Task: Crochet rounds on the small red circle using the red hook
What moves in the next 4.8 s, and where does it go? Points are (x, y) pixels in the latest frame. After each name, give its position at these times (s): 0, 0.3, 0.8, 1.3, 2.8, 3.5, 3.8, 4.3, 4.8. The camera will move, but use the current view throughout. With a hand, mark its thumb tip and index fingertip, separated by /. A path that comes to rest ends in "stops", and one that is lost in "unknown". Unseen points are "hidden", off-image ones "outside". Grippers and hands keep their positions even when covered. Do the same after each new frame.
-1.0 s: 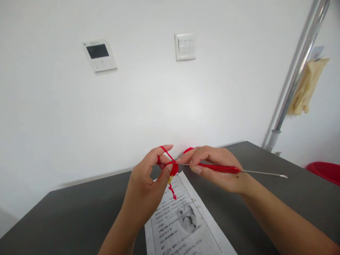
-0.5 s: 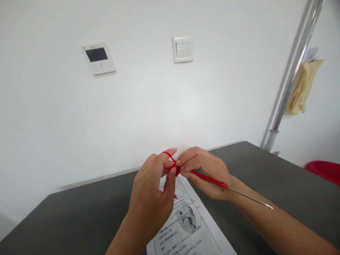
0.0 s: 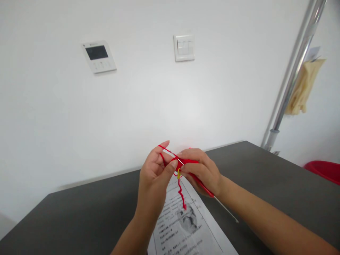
red-handled crochet hook: (203, 187) (201, 179) (211, 166) (218, 172) (211, 172) (210, 172) (207, 162) (207, 161) (193, 191)
small red crochet circle with yellow stitch marker: (178, 165) (173, 162) (172, 162) (175, 165) (174, 165) (176, 168) (177, 169) (176, 168) (175, 164)
left hand: (178, 159)/(169, 143) (169, 159)/(167, 142) (168, 157)/(170, 145) (171, 161)/(173, 149) (176, 160)/(174, 146) (181, 164)/(176, 146) (180, 166)/(176, 145) (179, 165)/(172, 142) (179, 161)/(170, 141)
right hand: (182, 173)/(178, 171) (179, 169)/(175, 169) (186, 162)/(183, 167) (191, 167)/(188, 173) (184, 167)/(179, 169) (181, 168)/(179, 169) (183, 165)/(183, 164) (184, 162)/(183, 163) (175, 174)/(172, 177)

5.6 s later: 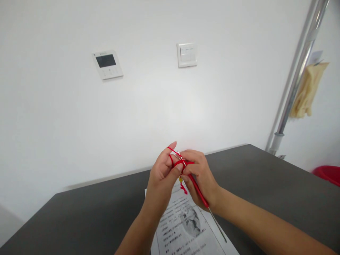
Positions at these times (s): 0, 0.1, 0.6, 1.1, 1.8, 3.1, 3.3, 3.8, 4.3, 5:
red-handled crochet hook: (200, 194) (201, 198) (212, 181) (219, 175) (227, 181) (222, 190) (224, 182) (217, 163) (218, 167) (222, 165)
small red crochet circle with yellow stitch marker: (182, 166) (181, 169) (175, 172) (165, 175) (165, 179) (176, 177) (177, 174) (179, 171) (177, 173) (179, 180)
left hand: (185, 163)/(176, 142) (186, 167)/(183, 146) (180, 167)/(184, 149) (169, 169)/(180, 154) (170, 177)/(183, 162) (183, 172)/(184, 158) (182, 170)/(183, 157) (178, 164)/(177, 154) (178, 166)/(177, 156) (182, 174)/(181, 162)
right hand: (180, 175)/(179, 179) (180, 179)/(178, 181) (184, 174)/(180, 174) (192, 176)/(187, 176) (196, 185)/(190, 186) (191, 182)/(183, 184) (192, 176)/(188, 178) (196, 164)/(194, 163) (193, 167)/(192, 166) (198, 173)/(198, 176)

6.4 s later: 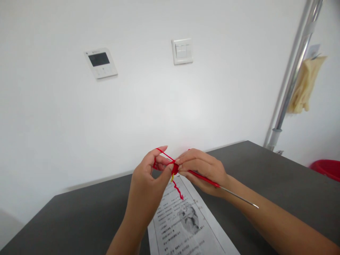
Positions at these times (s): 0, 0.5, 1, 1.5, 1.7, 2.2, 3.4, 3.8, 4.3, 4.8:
red-handled crochet hook: (211, 183) (202, 186) (201, 185) (209, 180) (206, 185) (199, 185) (206, 159) (206, 166) (210, 172) (207, 176)
small red crochet circle with yellow stitch marker: (175, 168) (173, 165) (172, 165) (174, 166) (175, 163) (173, 161) (170, 167) (171, 171) (169, 166) (171, 171)
left hand: (171, 163)/(166, 149) (171, 160)/(166, 147) (171, 160)/(166, 146) (174, 161)/(169, 145) (175, 159)/(171, 146) (173, 159)/(167, 143) (172, 164)/(172, 154) (176, 170)/(177, 159) (169, 156)/(173, 157) (178, 169)/(177, 154)
right hand: (182, 173)/(178, 174) (180, 177)/(174, 171) (182, 174)/(173, 171) (186, 176)/(177, 171) (185, 176)/(176, 170) (178, 170)/(173, 167) (182, 159)/(179, 159) (182, 169)/(174, 167) (185, 169)/(174, 168) (182, 175)/(175, 176)

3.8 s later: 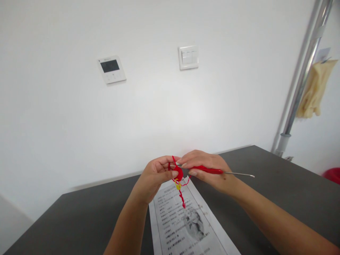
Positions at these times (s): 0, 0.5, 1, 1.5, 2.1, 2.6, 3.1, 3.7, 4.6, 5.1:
red-handled crochet hook: (212, 171) (217, 176) (214, 180) (208, 176) (209, 185) (216, 173) (224, 179) (220, 183) (215, 167) (212, 172)
small red crochet circle with yellow stitch marker: (177, 174) (175, 169) (178, 174) (178, 168) (174, 176) (164, 174) (163, 177) (177, 174) (180, 173) (181, 173)
left hand: (183, 173)/(184, 162) (175, 159)/(179, 160) (185, 173)/(183, 157) (183, 163)/(175, 149) (178, 174)/(184, 159) (169, 170)/(178, 154) (168, 177)/(177, 168) (182, 172)/(182, 162) (179, 166)/(180, 157) (183, 170)/(179, 155)
right hand: (189, 173)/(181, 170) (191, 172)/(181, 172) (189, 179)/(182, 180) (187, 170)/(181, 169) (184, 180)/(180, 176) (194, 172)/(190, 172) (199, 184)/(194, 182) (194, 178)/(186, 178) (193, 168)/(193, 167) (187, 172)/(185, 169)

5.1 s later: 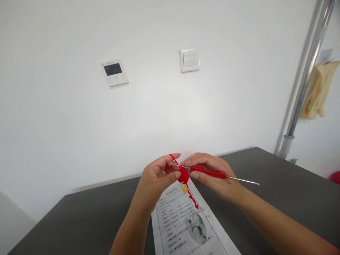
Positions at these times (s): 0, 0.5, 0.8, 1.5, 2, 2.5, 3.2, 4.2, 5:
red-handled crochet hook: (215, 174) (216, 180) (217, 184) (219, 182) (219, 188) (222, 191) (226, 188) (226, 180) (225, 172)
left hand: (185, 171)/(181, 156) (184, 172)/(182, 155) (185, 174)/(183, 157) (184, 169)/(181, 154) (185, 172)/(183, 156) (190, 176)/(186, 157) (188, 174)/(185, 156) (183, 172)/(182, 156) (183, 172)/(182, 158)
right hand: (189, 174)/(187, 170) (189, 178)/(187, 175) (192, 178)/(183, 176) (193, 178)/(189, 176) (193, 181)/(188, 181) (190, 184)/(191, 182) (196, 180)/(190, 181) (194, 178)/(193, 180) (200, 177)/(197, 178)

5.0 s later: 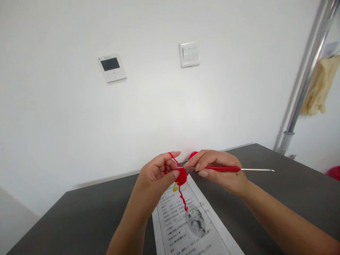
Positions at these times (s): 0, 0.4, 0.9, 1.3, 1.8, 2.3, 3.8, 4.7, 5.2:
red-handled crochet hook: (225, 169) (231, 172) (226, 188) (224, 194) (211, 187) (214, 176) (217, 187) (221, 177) (225, 171)
small red crochet circle with yellow stitch marker: (181, 176) (182, 178) (183, 174) (188, 170) (180, 164) (175, 162) (182, 167) (179, 173) (170, 173)
left hand: (182, 169)/(181, 155) (180, 172)/(182, 157) (181, 169)/(184, 157) (189, 165)/(182, 150) (180, 163)/(178, 149) (170, 159)/(176, 150) (184, 165)/(179, 149) (186, 171)/(189, 156) (174, 173)/(183, 159)
right hand: (199, 174)/(197, 175) (200, 175)/(199, 180) (193, 178)/(188, 181) (193, 179)/(188, 176) (186, 171)/(183, 171) (188, 168)/(184, 170) (189, 170)/(186, 172) (189, 173)/(189, 174) (198, 174)/(199, 171)

